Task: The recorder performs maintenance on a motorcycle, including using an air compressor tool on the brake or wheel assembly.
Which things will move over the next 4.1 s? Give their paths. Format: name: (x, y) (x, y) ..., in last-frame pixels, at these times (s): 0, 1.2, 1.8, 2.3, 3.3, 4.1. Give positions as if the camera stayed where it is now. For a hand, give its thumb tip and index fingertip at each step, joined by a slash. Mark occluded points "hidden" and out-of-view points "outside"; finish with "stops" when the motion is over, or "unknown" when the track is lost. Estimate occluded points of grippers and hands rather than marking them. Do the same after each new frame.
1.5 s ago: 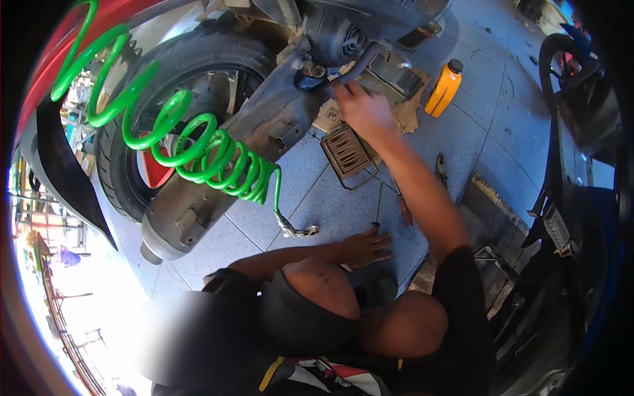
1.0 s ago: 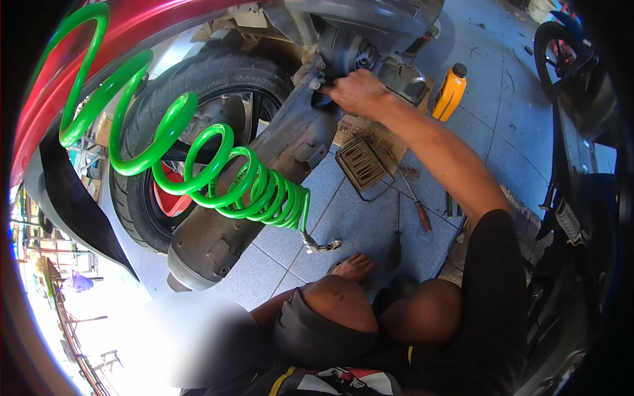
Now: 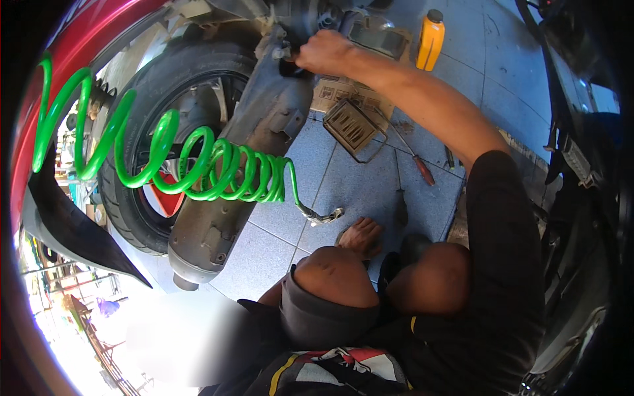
metal air blow gun: (326, 216) (326, 216) (326, 216) (326, 216) (342, 212) (424, 87)
green coiled air hose: (188, 163) (188, 163) (188, 163) (188, 163) (197, 139) (161, 184)
small dark oil filler cap: hidden (290, 54) (288, 53) (341, 74) (413, 117) (413, 117)
left hand: (381, 266)/(377, 247) (378, 246)/(382, 233) (377, 241)/(382, 229) (369, 236)/(372, 221) (351, 203)/(346, 196) (365, 114)/(342, 103)
right hand: (308, 64)/(314, 64) (308, 64)/(313, 64) (305, 66)/(309, 66) (342, 80)/(336, 62) (408, 146)/(407, 133) (402, 92)/(386, 84)

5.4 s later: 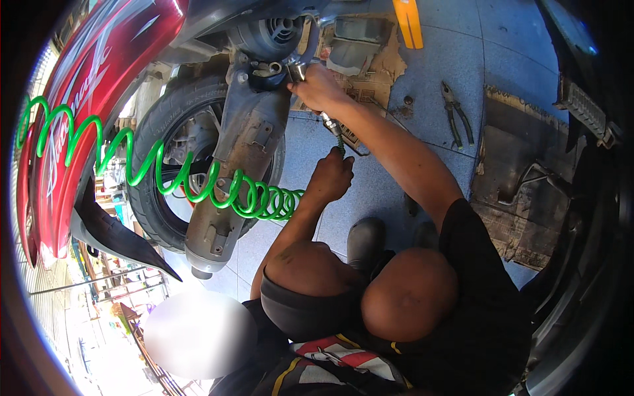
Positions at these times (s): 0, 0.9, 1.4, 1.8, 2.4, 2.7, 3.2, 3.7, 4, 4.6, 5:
left hand: (350, 159)/(342, 160) (349, 158)/(342, 154) (349, 155)/(342, 155) (345, 152)/(337, 153) (346, 152)/(337, 155) (347, 152)/(338, 154) (348, 152)/(338, 154) (355, 156)/(344, 154) (352, 153)/(342, 152) (355, 152)/(344, 149) (357, 152)/(344, 146)

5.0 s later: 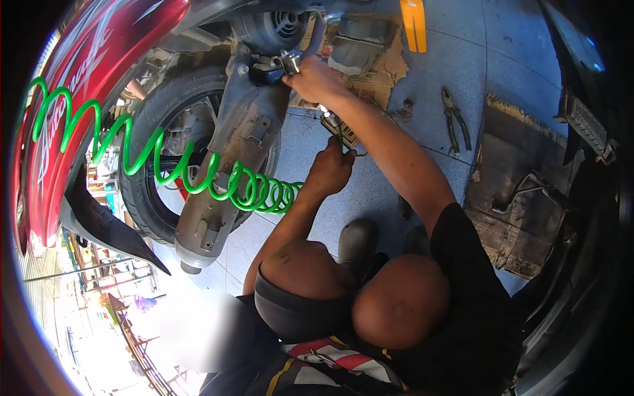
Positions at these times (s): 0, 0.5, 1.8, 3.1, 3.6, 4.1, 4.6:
metal air blow gun: (292, 65) (292, 65) (349, 161) (359, 196) (358, 198) (354, 196) (275, 141)
green coiled air hose: (178, 168) (180, 168) (169, 223) (183, 242) (184, 243) (177, 244) (144, 220)
small dark oil filler cap: (408, 103) (408, 103) (410, 104) (280, 62) (279, 67) (282, 63) hidden
left hand: (354, 152)/(341, 145) (351, 152)/(336, 142) (343, 184)/(334, 183) (349, 218)/(343, 215) (348, 219)/(341, 216) (344, 220)/(336, 216) (278, 185)/(261, 177)
right hand: (287, 78)/(301, 80) (286, 77)/(298, 83) (405, 106)/(410, 96) (283, 68)/(286, 61) (287, 70)/(286, 68) (284, 62)/(304, 58) (298, 152)/(290, 133)

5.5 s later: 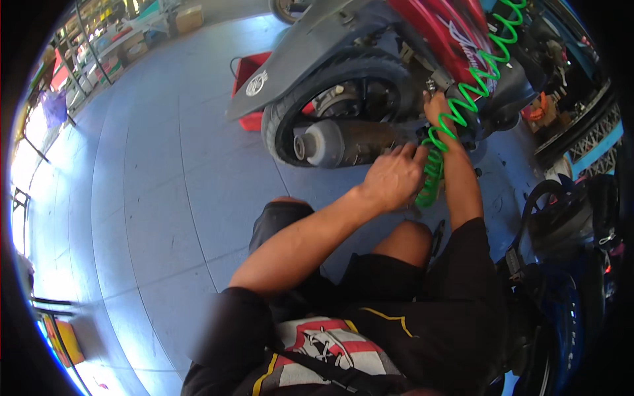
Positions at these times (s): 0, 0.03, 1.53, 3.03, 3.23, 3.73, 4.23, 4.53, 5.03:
metal air blow gun: (432, 90) (431, 89) (421, 86) (423, 79) (430, 93) (429, 97) (437, 100) (429, 92) (429, 94)
green coiled air hose: (458, 107) (456, 106) (449, 110) (449, 103) (458, 116) (453, 123) (458, 123) stops
left hand: (419, 179)/(419, 156) (419, 175)/(418, 152) (407, 157)/(397, 143) (402, 169)/(396, 153) (401, 169)/(396, 153) (399, 174)/(392, 159) (400, 182)/(394, 166) stops
right hand: (426, 92)/(437, 91) (425, 90)/(436, 90) (417, 94)/(423, 94) (417, 83)/(422, 92) (423, 95)/(428, 105) (423, 102)/(430, 109) (432, 111)/(439, 115) (423, 103)/(430, 105) (426, 105)/(432, 108)

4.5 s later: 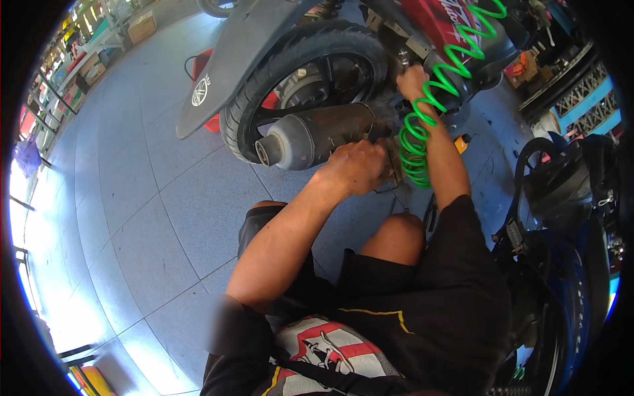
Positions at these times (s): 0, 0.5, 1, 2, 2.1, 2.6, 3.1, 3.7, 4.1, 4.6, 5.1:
metal air blow gun: (405, 61) (406, 64) (408, 68) (399, 56) (402, 63) (408, 69) (423, 143) (286, 231) stops
green coiled air hose: (439, 89) (442, 89) (442, 90) (461, 62) (464, 65) (456, 77) (443, 175) (387, 139) (268, 113) (271, 98) (266, 102)
black-handled screwdriver: hidden hidden hidden hidden hidden (391, 213) (391, 213) (391, 213) (440, 203) (412, 75) (411, 77)
left hand: (383, 171)/(373, 153) (383, 173)/(372, 153) (387, 176)/(377, 154) (389, 173)/(392, 168) (389, 173)/(392, 167) (394, 174)/(392, 167) (377, 168)/(369, 140) (392, 165)/(393, 152) (280, 129)/(282, 121) (264, 115)/(269, 103) (257, 120)/(263, 104)
right hand: (399, 74)/(407, 75) (403, 75)/(410, 77) (402, 77)/(409, 80) (404, 63)/(414, 70) (407, 68)/(416, 75) (409, 73)/(418, 82) (419, 144)/(416, 148) (351, 221)/(358, 217) (395, 230)/(400, 228) (407, 84)/(414, 81) (410, 81)/(417, 85)

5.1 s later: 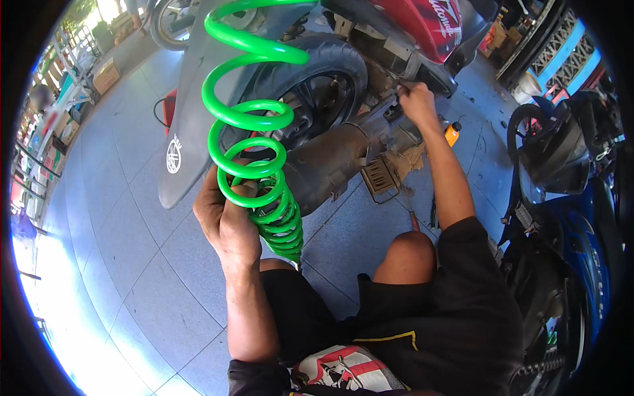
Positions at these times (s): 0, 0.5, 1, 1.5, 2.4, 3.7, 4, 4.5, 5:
green coiled air hose: (250, 158) (249, 154) (264, 146) (266, 163) (266, 156) (273, 152) (277, 133) (290, 151) (264, 179)
black-handled screwdriver: (400, 87) (405, 100) (383, 72) (386, 72) (391, 71) hidden hidden hidden hidden
left hand: (244, 183)/(246, 161) (245, 181)/(248, 159) (254, 173)/(258, 156) (247, 177)/(253, 168) (268, 184)/(269, 154) (267, 186)/(268, 160) (267, 180)/(273, 162) (269, 173)/(274, 162) (248, 187)/(252, 178)
right hand: (393, 84)/(401, 87) (393, 97)/(399, 98) (380, 75)/(389, 70) (373, 76)/(381, 67) (380, 72)/(384, 69) (388, 91)/(389, 85) (385, 75)/(385, 73) (373, 71)/(374, 73) (378, 66)/(380, 68)

